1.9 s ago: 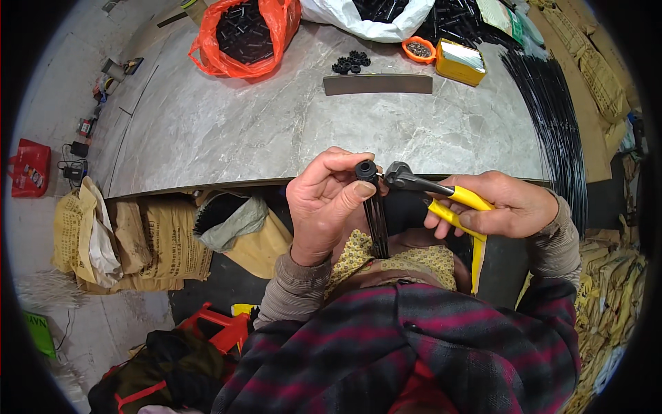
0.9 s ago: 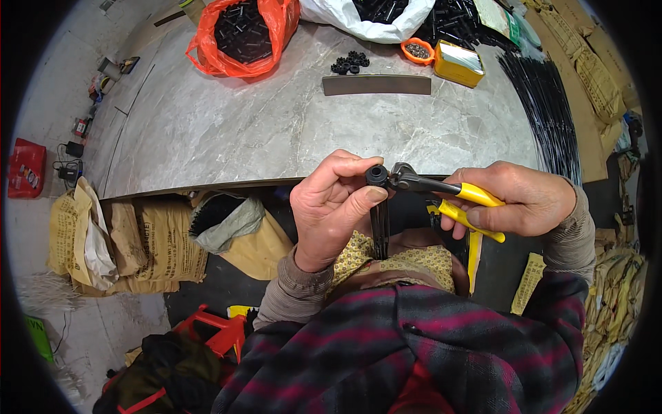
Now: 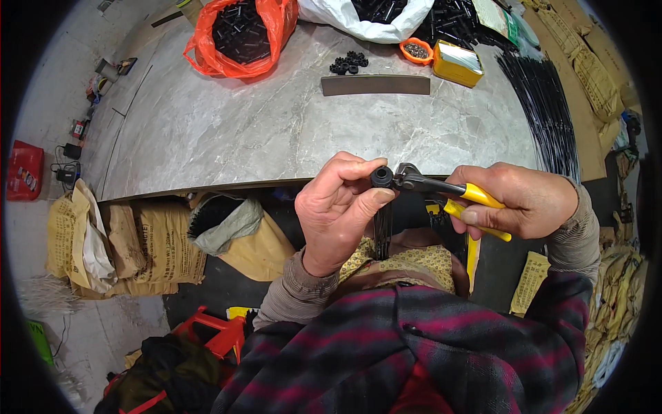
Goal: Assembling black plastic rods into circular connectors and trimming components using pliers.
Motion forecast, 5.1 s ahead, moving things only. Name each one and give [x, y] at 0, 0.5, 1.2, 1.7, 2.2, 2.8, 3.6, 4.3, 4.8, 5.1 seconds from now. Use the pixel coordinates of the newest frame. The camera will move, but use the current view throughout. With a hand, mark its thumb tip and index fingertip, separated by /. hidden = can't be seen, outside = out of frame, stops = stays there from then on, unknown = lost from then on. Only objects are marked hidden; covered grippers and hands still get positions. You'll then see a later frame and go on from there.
yellow-handled cutting pliers: [452, 194] [450, 190] [465, 197] [443, 199] [437, 193] [432, 198] [428, 202] stops
left hand: [390, 194]/[383, 163] [386, 188]/[375, 161] [393, 203]/[391, 173] [382, 195]/[374, 166] [366, 189]/[358, 162] [369, 189]/[360, 165] [370, 185]/[362, 158] stops
right hand: [463, 219]/[456, 210] [458, 217]/[451, 206] [486, 226]/[472, 203] [460, 227]/[449, 207] [446, 220]/[434, 206] [441, 225]/[430, 214] unknown

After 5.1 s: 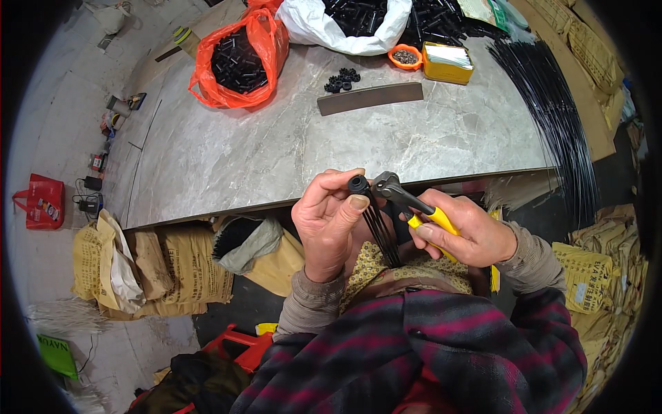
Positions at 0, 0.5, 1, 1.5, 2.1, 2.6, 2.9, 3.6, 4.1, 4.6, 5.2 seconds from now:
yellow-handled cutting pliers: [420, 210] [417, 208] [426, 199] [422, 211] [424, 211] [414, 211] [415, 201] [417, 213] [418, 228] [419, 237] [417, 241]
black umbrella frame with round connector: [378, 225] [388, 225] [383, 218] [383, 226] [383, 220] [393, 230] [392, 224] [393, 232] [396, 246] [387, 251] [388, 256]
left hand: [363, 195]/[355, 171] [369, 195]/[361, 177] [360, 187]/[356, 167] [367, 197]/[361, 173] [364, 195]/[357, 172] [366, 197]/[355, 177] [366, 192]/[354, 170] [361, 198]/[349, 176] [360, 212]/[353, 186] [359, 216]/[353, 186] [366, 222]/[358, 191]
right hand: [420, 231]/[414, 224] [416, 227]/[410, 222] [426, 219]/[416, 211] [422, 232]/[408, 217] [424, 231]/[413, 222] [417, 231]/[413, 224] [420, 221]/[418, 214] [420, 238]/[414, 223] [420, 254]/[409, 232] [416, 264]/[410, 241] [415, 264]/[408, 248]

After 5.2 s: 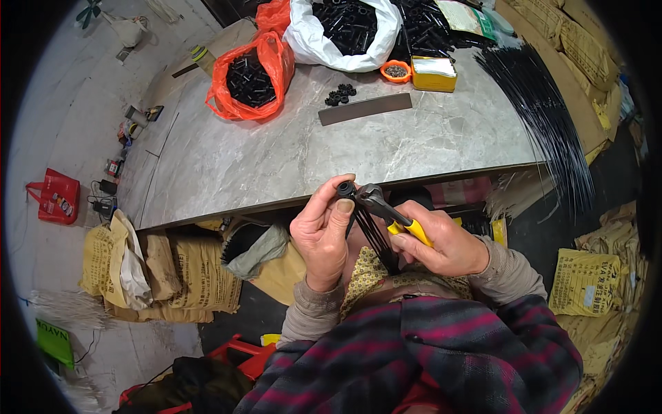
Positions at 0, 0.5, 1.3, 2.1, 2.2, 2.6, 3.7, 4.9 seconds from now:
yellow-handled cutting pliers: [399, 220] [397, 222] [444, 119] [450, 127] stops
black umbrella frame with round connector: [371, 232] [375, 227] [352, 213] [328, 213] [351, 218] [384, 225] [419, 215] [502, 183]
left hand: [351, 200]/[344, 176] [352, 197]/[346, 174] [378, 218]/[373, 216] [281, 209]/[289, 205] [291, 214]/[302, 208] [311, 215]/[320, 210] [376, 235]/[398, 223] [487, 213]/[486, 198]
right hand: [398, 240]/[391, 227] [398, 240]/[392, 221] [441, 127]/[453, 121] [451, 188]/[444, 183] [451, 209]/[447, 202] [478, 209]/[478, 207] [524, 191]/[518, 194] [552, 92]/[562, 84]

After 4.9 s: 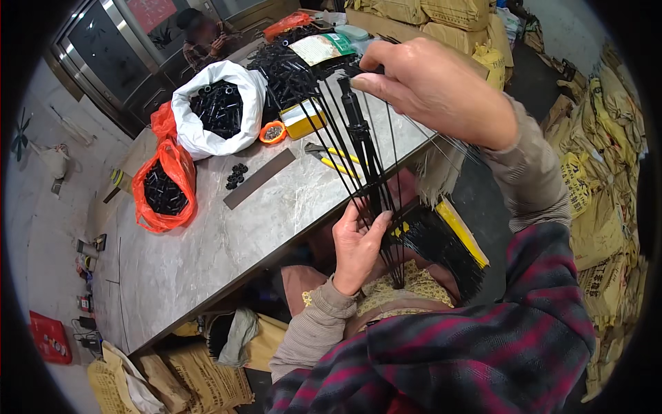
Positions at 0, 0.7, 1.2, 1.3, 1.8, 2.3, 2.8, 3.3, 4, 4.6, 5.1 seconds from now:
black umbrella frame with round connector: [372, 186] [377, 200] [386, 217] [386, 217] [392, 209] [395, 212] [404, 204] [424, 165] [437, 228] [430, 258] hidden
left hand: [387, 215]/[380, 203] [333, 233]/[330, 227] [327, 219]/[330, 216] [334, 223]/[337, 215] [290, 232]/[333, 200] [315, 237]/[334, 198] [353, 236]/[358, 193] [419, 227]/[415, 227] [394, 232]/[391, 216] [378, 256]/[376, 246] [385, 295]/[394, 269]
right hand: [359, 85]/[372, 68] [352, 96]/[358, 109] [363, 110]/[369, 122] [364, 105]/[370, 118] [377, 94]/[382, 106] [390, 99]/[391, 112] [407, 82]/[400, 98] [517, 35]/[493, 19] [455, 249]/[460, 245] [437, 274]/[443, 266] [409, 236]/[408, 228]

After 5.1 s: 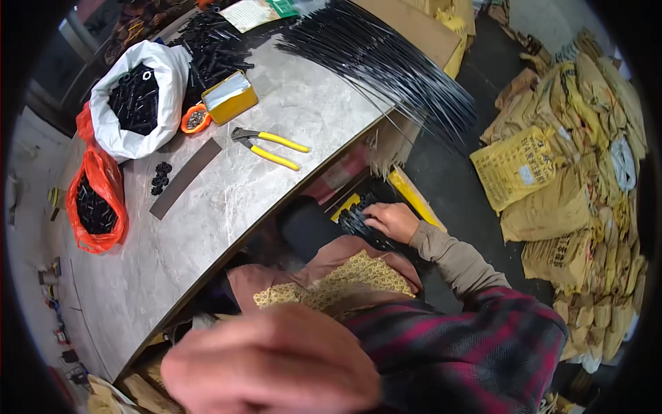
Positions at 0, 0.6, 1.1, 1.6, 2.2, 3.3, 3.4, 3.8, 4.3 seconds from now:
left hand: [340, 407]/[351, 384] outside [316, 287]/[318, 269] [294, 279]/[295, 270] [295, 283]/[297, 275] stops
right hand: [368, 224]/[367, 214] [402, 110]/[408, 100] [385, 130]/[400, 106] [389, 111]/[397, 104] [368, 93]/[378, 81] [378, 97]/[382, 89] [376, 99]/[381, 89] [379, 120]/[391, 98] [384, 106]/[386, 104]

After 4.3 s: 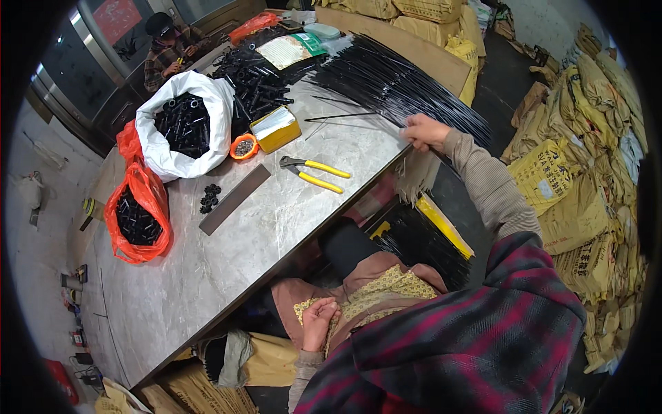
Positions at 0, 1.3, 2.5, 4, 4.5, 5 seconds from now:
bunch of loose black umbrella ribs: [398, 123] [324, 39] [309, 98] [81, 162] [129, 190] [154, 211]
left hand: [334, 305]/[335, 299] [345, 276]/[347, 267] [294, 131]/[312, 139] [115, 282]/[139, 261] [152, 277]/[174, 255] [290, 274]/[297, 251]
right hand: [401, 135]/[403, 133] [331, 28]/[320, 40] [292, 106]/[282, 110] [306, 94]/[305, 91] [239, 78]/[235, 78] [213, 172]/[201, 209]

